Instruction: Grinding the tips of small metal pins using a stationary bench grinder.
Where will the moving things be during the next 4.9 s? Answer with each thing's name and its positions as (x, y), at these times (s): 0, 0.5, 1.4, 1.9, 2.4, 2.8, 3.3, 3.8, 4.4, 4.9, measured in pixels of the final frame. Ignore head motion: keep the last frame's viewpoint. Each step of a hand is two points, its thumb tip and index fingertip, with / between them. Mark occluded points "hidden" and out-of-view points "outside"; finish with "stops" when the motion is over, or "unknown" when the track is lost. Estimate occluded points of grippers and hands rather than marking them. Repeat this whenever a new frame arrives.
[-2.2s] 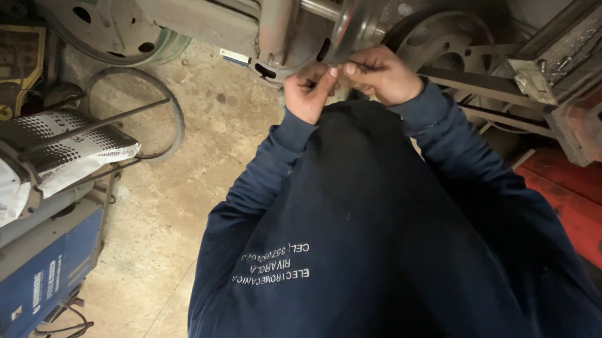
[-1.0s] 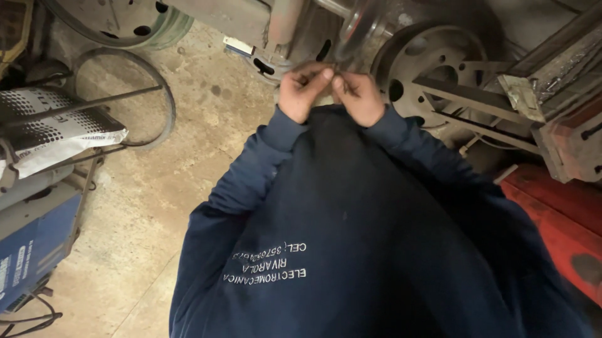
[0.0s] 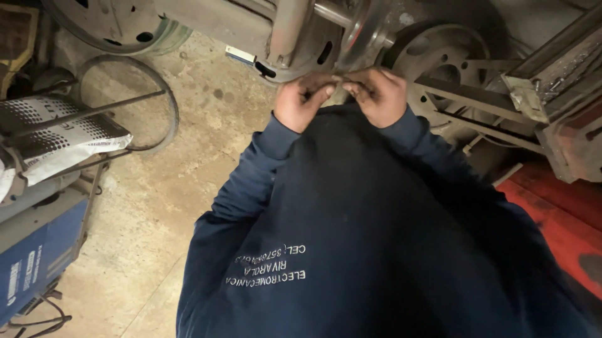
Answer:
small metal pin: (340, 80) (344, 71) (347, 72) (348, 70) (345, 75) (346, 74) (346, 71) (345, 71) (345, 72) (347, 81)
left hand: (333, 91)/(335, 80) (336, 75)/(335, 66) (340, 74)/(339, 76) (339, 75)/(343, 74) (336, 81)/(337, 70) (338, 79)/(339, 69) (337, 75)/(339, 69) (337, 73)/(339, 67) (337, 73)/(340, 68) (339, 88)/(341, 78)
right hand: (353, 83)/(352, 78) (351, 72)/(357, 70) (351, 72)/(354, 69) (356, 69)/(353, 72) (353, 76)/(355, 83) (349, 78)/(356, 75) (353, 74)/(356, 67) (350, 73)/(354, 67) (349, 73)/(352, 66) (349, 87)/(354, 79)

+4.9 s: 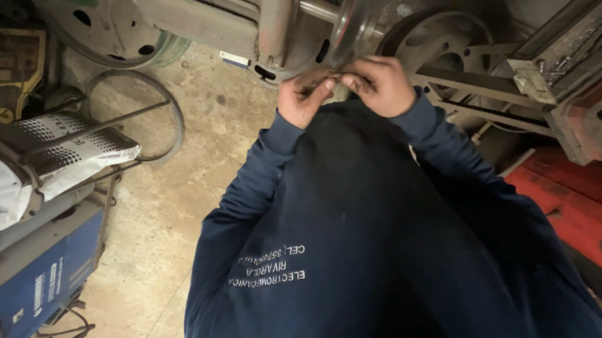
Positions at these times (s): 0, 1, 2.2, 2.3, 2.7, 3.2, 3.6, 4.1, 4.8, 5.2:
left hand: (331, 83)/(332, 73) (330, 70)/(332, 65) (330, 75)/(333, 65) (331, 76)/(334, 67) (332, 71)/(335, 64) (331, 69)/(333, 64) (328, 68)/(332, 64) (332, 70)/(325, 62) (331, 73)/(324, 69) (330, 74)/(328, 64)
right hand: (340, 81)/(345, 72) (344, 64)/(348, 60) (342, 68)/(346, 63) (342, 69)/(347, 63) (343, 66)/(351, 61) (342, 62)/(348, 57) (342, 64)/(346, 61) (343, 62)/(346, 63) (345, 65)/(349, 78) (345, 64)/(349, 79)

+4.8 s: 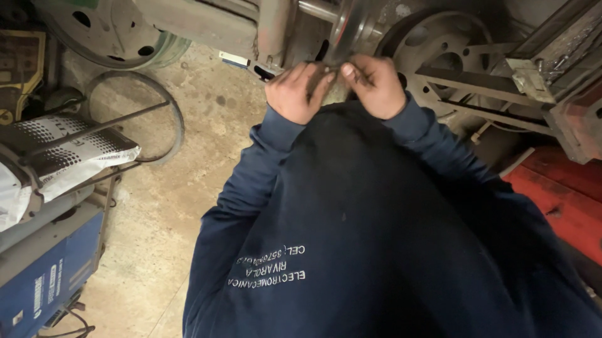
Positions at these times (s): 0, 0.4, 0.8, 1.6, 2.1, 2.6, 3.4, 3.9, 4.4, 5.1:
small metal pin: (336, 68) (337, 67) (338, 63) (330, 78) (329, 73) (345, 76) (424, 176) (499, 233) (519, 224) hidden
left hand: (330, 73)/(323, 69) (329, 75)/(327, 65) (329, 68)/(326, 60) (324, 82)/(322, 72) (324, 74)/(329, 78) (338, 79)/(346, 72) (417, 168)/(426, 157) outside outside (410, 185)/(405, 174)
right hand: (344, 65)/(348, 78) (344, 65)/(348, 80) (351, 57)/(343, 78) (329, 83)/(332, 74) (333, 80)/(323, 75) (349, 86)/(340, 77) (429, 181)/(436, 172) (498, 228)/(496, 221) (522, 222)/(520, 216) outside

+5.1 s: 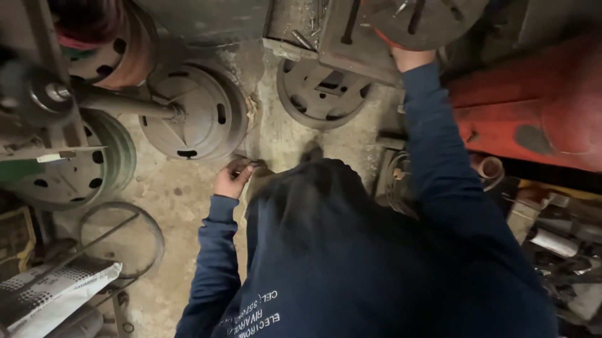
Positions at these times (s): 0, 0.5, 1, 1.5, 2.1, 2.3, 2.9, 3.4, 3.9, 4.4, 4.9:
small metal pin: (254, 164) (258, 151) (231, 146) (95, 137) (59, 127) (58, 124) (54, 124) (56, 123) (59, 120) (65, 120) (72, 119)
left hand: (253, 167)/(249, 160) (259, 156)/(258, 147) (222, 155)/(221, 141) (102, 145)/(99, 140) (72, 135)/(78, 126) (71, 131)/(80, 124) (69, 129)/(74, 124) (74, 127)/(80, 127) stops
right hand: (386, 30)/(393, 13) (390, 40)/(393, 25) (236, 146)/(234, 136) (87, 143)/(91, 134) (48, 123)/(42, 120) (46, 122)/(42, 118) (31, 122)/(33, 117) (25, 122)/(36, 118) (30, 118)/(57, 120) (47, 114)/(68, 126) (65, 112)/(77, 121)

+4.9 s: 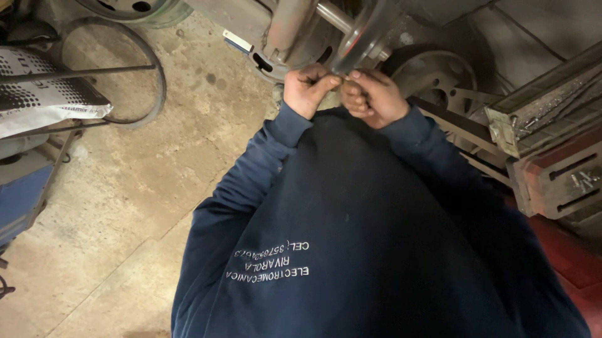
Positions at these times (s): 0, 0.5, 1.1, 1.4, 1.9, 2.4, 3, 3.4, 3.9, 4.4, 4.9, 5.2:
small metal pin: (345, 77) (339, 82) (337, 79) (328, 91) (332, 87) (331, 79) (332, 72) stops
left hand: (338, 79)/(333, 83) (334, 92)/(336, 78) (331, 92)/(332, 79) (324, 97)/(327, 89) (324, 93)/(324, 81) (324, 81)/(323, 72) (323, 74)/(322, 65) (328, 73)/(327, 64) (330, 71)/(328, 66) (327, 71)/(330, 76) (324, 69)/(326, 84) (323, 66)/(324, 84)
right hand: (353, 72)/(355, 90) (347, 83)/(330, 88) (344, 82)/(334, 91) (333, 95)/(335, 100) (344, 90)/(343, 84) (351, 82)/(340, 81) (350, 75)/(340, 79) (353, 76)/(344, 81) (354, 76)/(344, 82) (354, 76)/(345, 82) (353, 75)/(342, 80) (352, 80)/(342, 90)

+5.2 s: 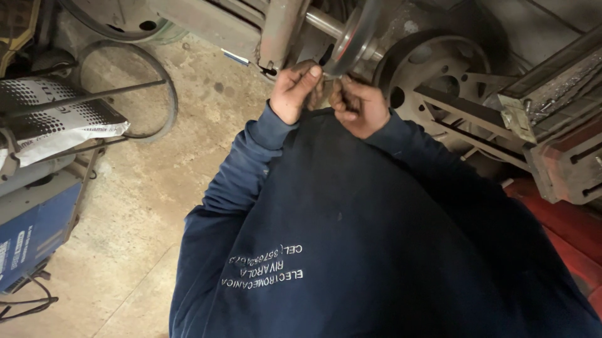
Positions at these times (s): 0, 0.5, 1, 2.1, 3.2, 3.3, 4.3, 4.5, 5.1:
left hand: (317, 69)/(320, 86) (315, 68)/(318, 89) (317, 78)/(317, 84) (318, 68)/(321, 88) (318, 65)/(318, 87) (318, 63)/(315, 88) (318, 80)/(322, 91) (324, 84)/(327, 81) (328, 78)/(326, 74)
right hand: (348, 79)/(339, 90) (348, 81)/(338, 91) (349, 83)/(339, 83) (352, 74)/(344, 74) (351, 77)/(343, 81) (352, 76)/(342, 84) (335, 90)/(340, 81) (339, 87)/(343, 79) (344, 80)/(346, 73)

